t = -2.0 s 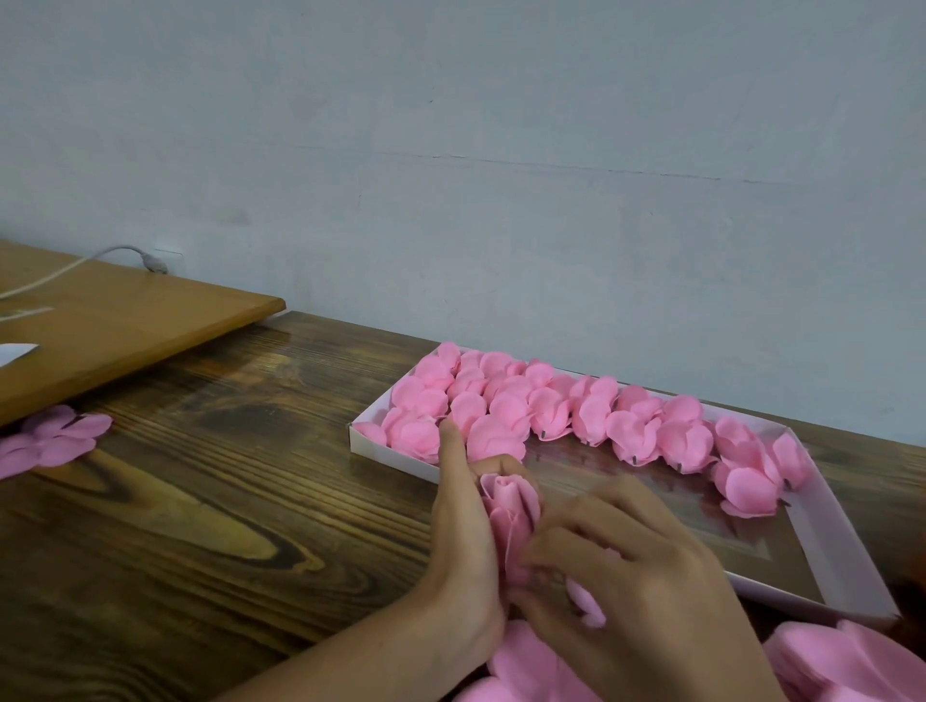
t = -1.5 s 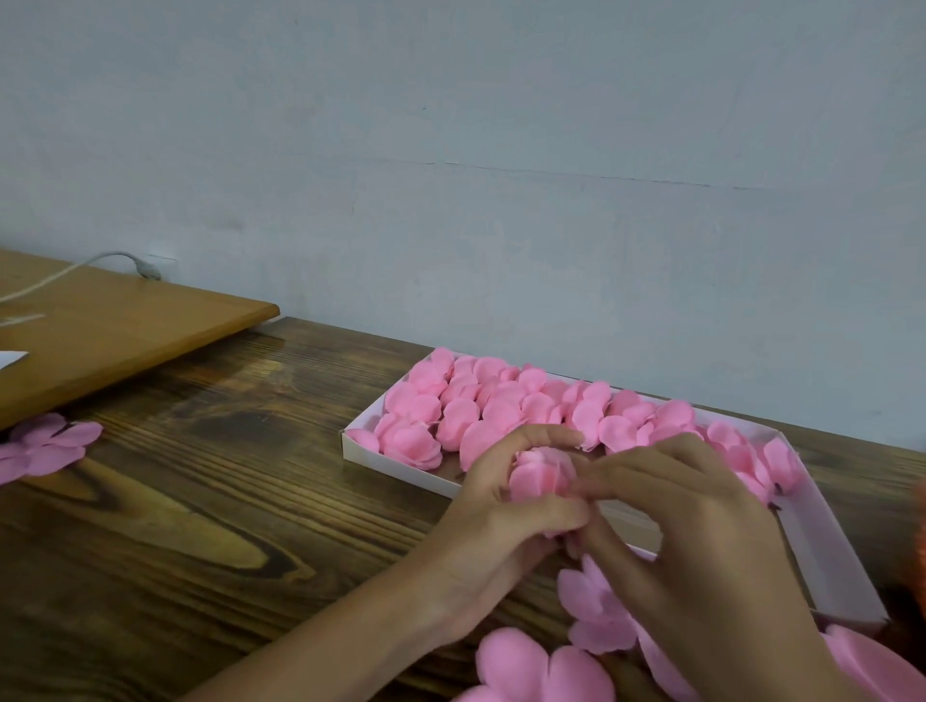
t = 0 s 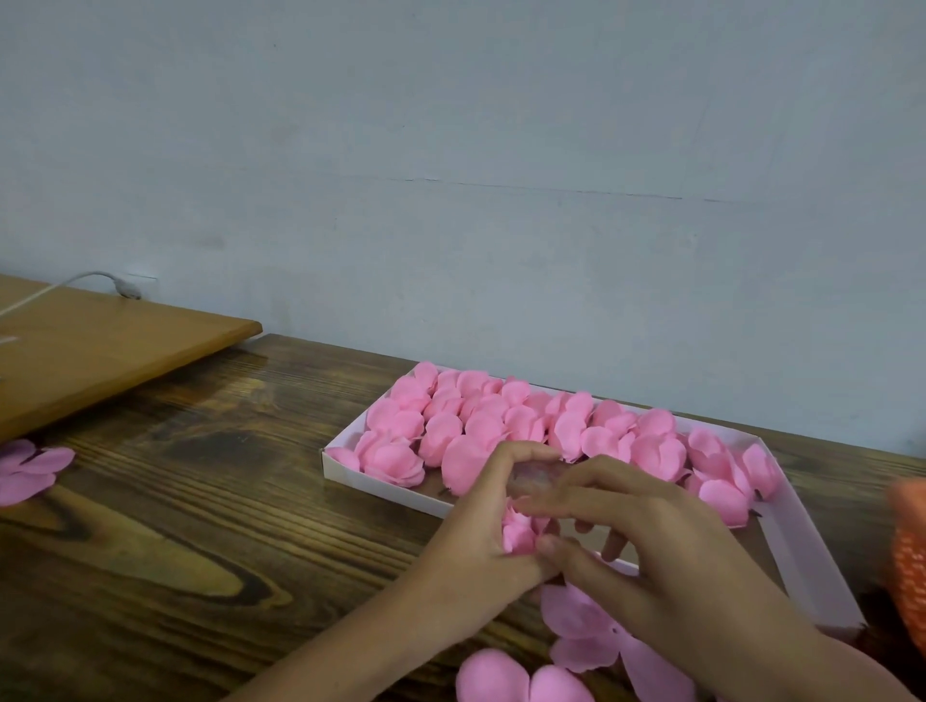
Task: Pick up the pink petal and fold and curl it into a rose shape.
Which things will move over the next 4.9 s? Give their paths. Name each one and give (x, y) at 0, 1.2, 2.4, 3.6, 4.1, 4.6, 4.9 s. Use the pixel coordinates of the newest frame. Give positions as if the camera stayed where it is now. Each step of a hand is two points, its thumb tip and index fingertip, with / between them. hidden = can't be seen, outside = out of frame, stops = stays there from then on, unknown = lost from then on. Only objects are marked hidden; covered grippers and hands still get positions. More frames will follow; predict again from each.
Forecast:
pink foam rose bud: (524, 530) (537, 546) (577, 537) (562, 566) (557, 559) (567, 546) (570, 541)
left hand: (568, 546)/(565, 451) (600, 633)/(577, 431) (556, 541)/(603, 474) (598, 587)/(605, 460) (591, 566)/(600, 447) (574, 560)/(596, 439) (575, 543)/(594, 434)
right hand: (541, 555)/(510, 518) (535, 602)/(528, 515) (576, 567)/(562, 500) (584, 592)/(575, 591) (567, 577)/(566, 579) (535, 548)/(554, 537) (546, 528)/(587, 472)

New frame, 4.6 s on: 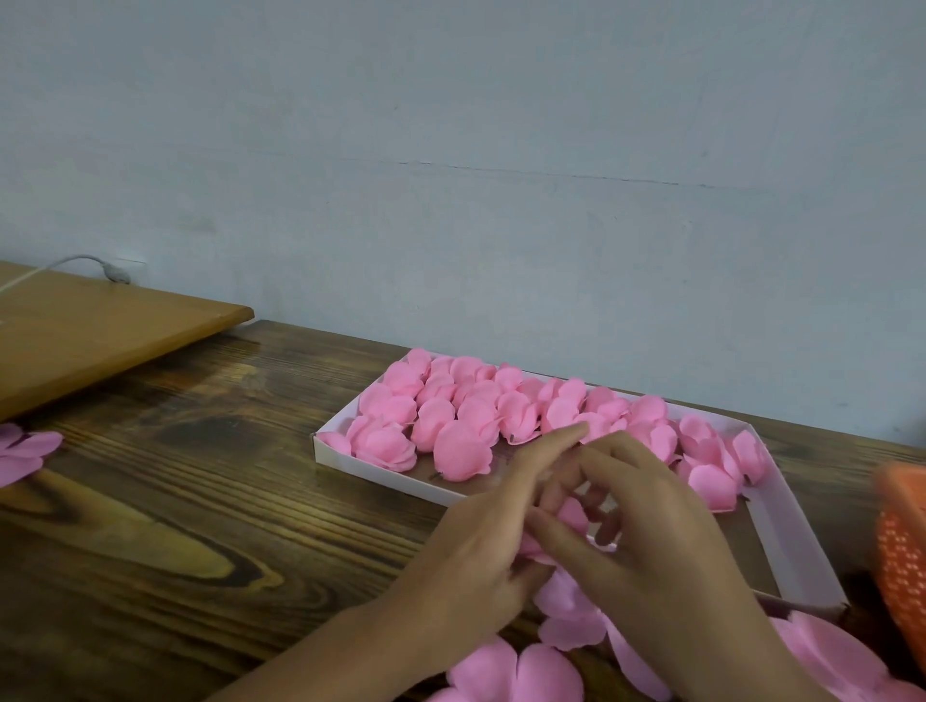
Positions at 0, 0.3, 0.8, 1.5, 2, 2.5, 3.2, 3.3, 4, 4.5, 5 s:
pink foam rose bud: (556, 527) (559, 522) (527, 485) (529, 462) (522, 470) (496, 499) (476, 489) (458, 471) (473, 489) (449, 463) (452, 467)
left hand: (563, 542)/(586, 422) (564, 525)/(584, 417) (552, 483)/(535, 397) (542, 450)/(550, 426) (547, 469)/(575, 440) (591, 508)/(542, 517) (571, 466)/(525, 545) (542, 442)/(499, 521) (526, 494)/(524, 521) (505, 455)/(448, 495) (504, 463)/(453, 508)
right hand: (524, 530)/(543, 519) (536, 509)/(577, 455) (590, 438)/(570, 456) (524, 502)/(522, 464) (506, 523)/(515, 471) (513, 501)/(489, 492) (652, 423)/(561, 440) (505, 537)/(497, 582) (500, 540)/(469, 490) (582, 531)/(583, 506) (576, 575)/(576, 541)

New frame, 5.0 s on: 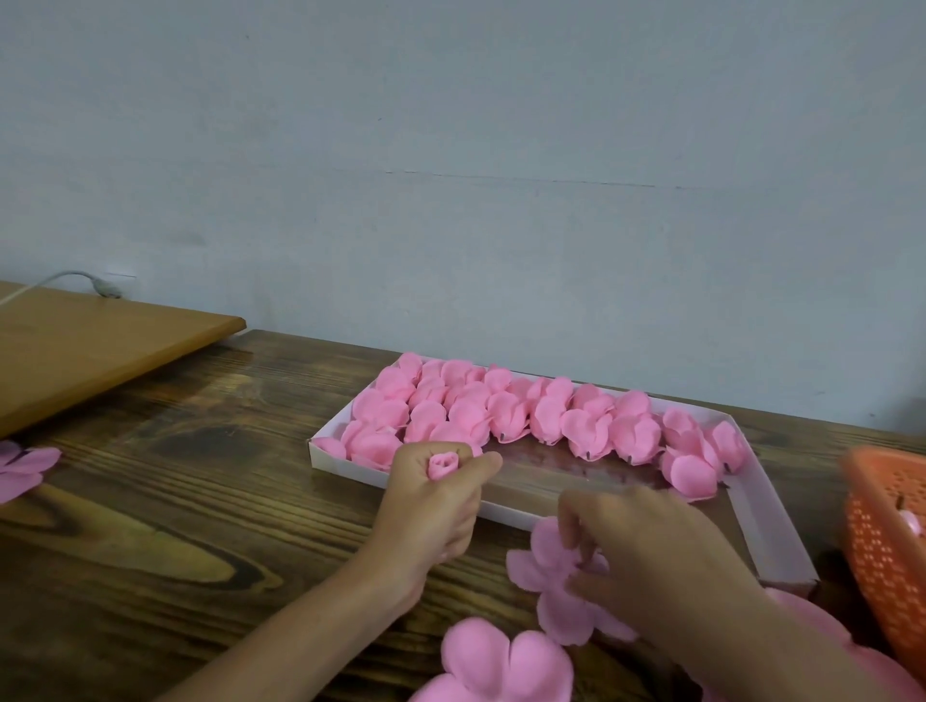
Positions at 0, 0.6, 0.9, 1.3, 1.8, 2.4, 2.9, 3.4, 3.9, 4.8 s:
pink foam rose bud: (443, 466) (467, 486) (464, 483) (463, 482) (452, 468) (430, 453) (424, 448) (423, 444) (471, 437) (507, 471)
pink five-lobed foam petal: (569, 582) (563, 542) (564, 516) (559, 529) (554, 501) (556, 503) (553, 481) (554, 482) (526, 503) (563, 514)
left hand: (492, 460)/(445, 504) (539, 501)/(490, 524) (541, 521)/(468, 523) (540, 516)/(461, 520) (532, 493)/(458, 509) (513, 461)/(451, 494) (510, 456)/(462, 486) (481, 420)/(471, 471) (487, 347)/(480, 434) (539, 400)/(523, 487)
right hand: (564, 564)/(563, 532) (557, 522)/(574, 513) (534, 495)/(572, 470) (542, 497)/(554, 506) (548, 482)/(538, 489) (552, 483)/(513, 496) (554, 477)/(537, 467) (561, 464)/(542, 465) (532, 485)/(509, 502) (534, 474)/(516, 506)

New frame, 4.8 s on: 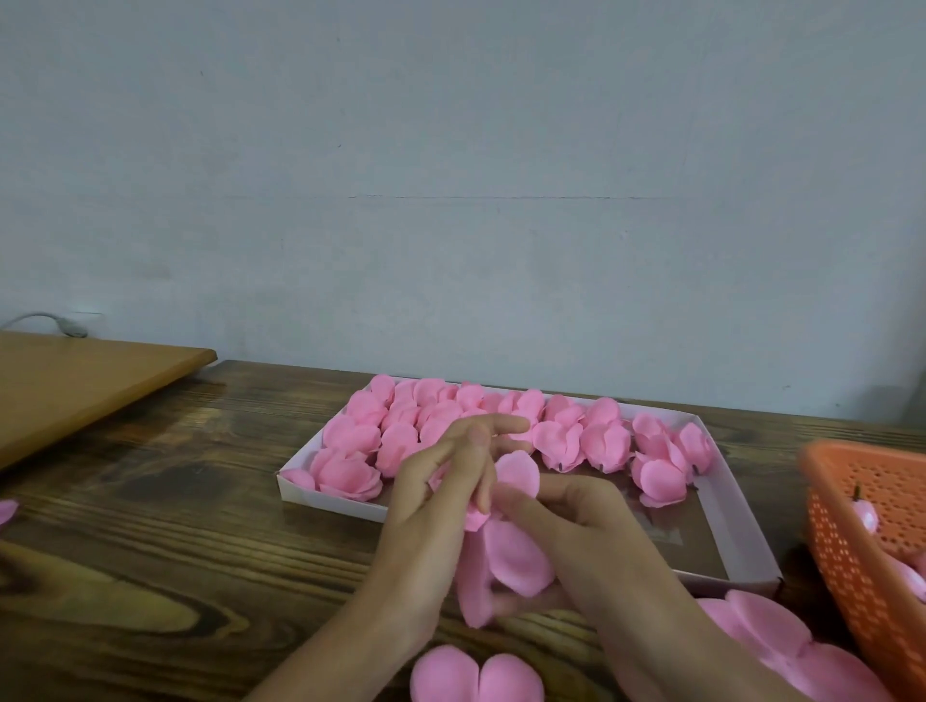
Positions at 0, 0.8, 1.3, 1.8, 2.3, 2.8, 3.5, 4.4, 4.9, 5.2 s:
pink foam rose bud: (460, 495) (457, 482) (467, 495) (504, 447) (512, 453) (536, 438) (524, 461) (556, 435) (508, 477) (472, 527)
pink five-lobed foam petal: (502, 538) (481, 548) (474, 551) (490, 508) (492, 500) (508, 482) (497, 508) (513, 468) (494, 516) (482, 565)
left hand: (488, 422)/(479, 510) (477, 416)/(505, 418) (457, 435)/(503, 436) (440, 410)/(490, 415) (470, 449)/(474, 439) (470, 428)/(484, 408) (483, 458)/(490, 457) (487, 456)/(488, 470) (442, 427)/(467, 475) (448, 449)/(490, 484)
right hand: (494, 494)/(476, 528) (481, 481)/(450, 468) unknown

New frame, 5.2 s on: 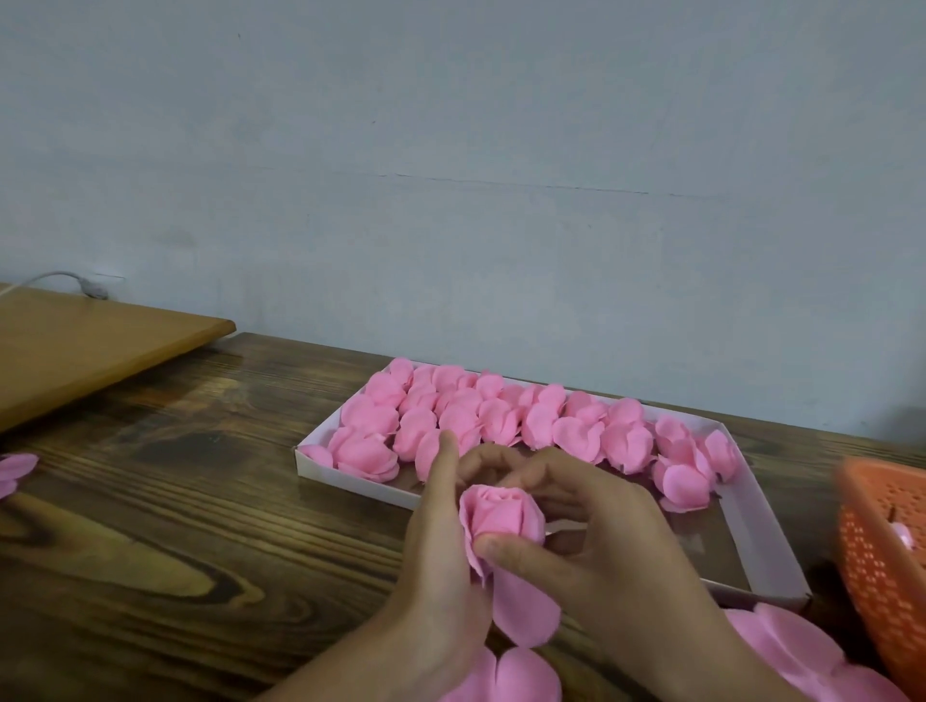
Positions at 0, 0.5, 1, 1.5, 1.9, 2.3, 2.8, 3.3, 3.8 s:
pink foam rose bud: (502, 518) (466, 512) (434, 489) (449, 500) (452, 503) (452, 502) (469, 511) (524, 511) (540, 466)
pink five-lobed foam petal: (511, 557) (477, 554) (452, 522) (453, 529) (459, 531) (460, 533) (475, 536) (529, 526) (531, 484)
left hand: (479, 436)/(523, 476) (442, 434)/(496, 508) (407, 415)/(463, 461) (415, 416)/(477, 488) (419, 417)/(477, 491) (422, 420)/(475, 496) (435, 427)/(491, 504) (539, 442)/(543, 440) (480, 407)/(592, 464)
right hand: (481, 555)/(495, 517) (467, 578)/(514, 497) (461, 568)/(488, 553) (453, 563)/(470, 550) (466, 567)/(476, 562) (477, 542)/(475, 546) (461, 579)/(490, 555) (507, 572)/(481, 470) (517, 504)/(529, 450)

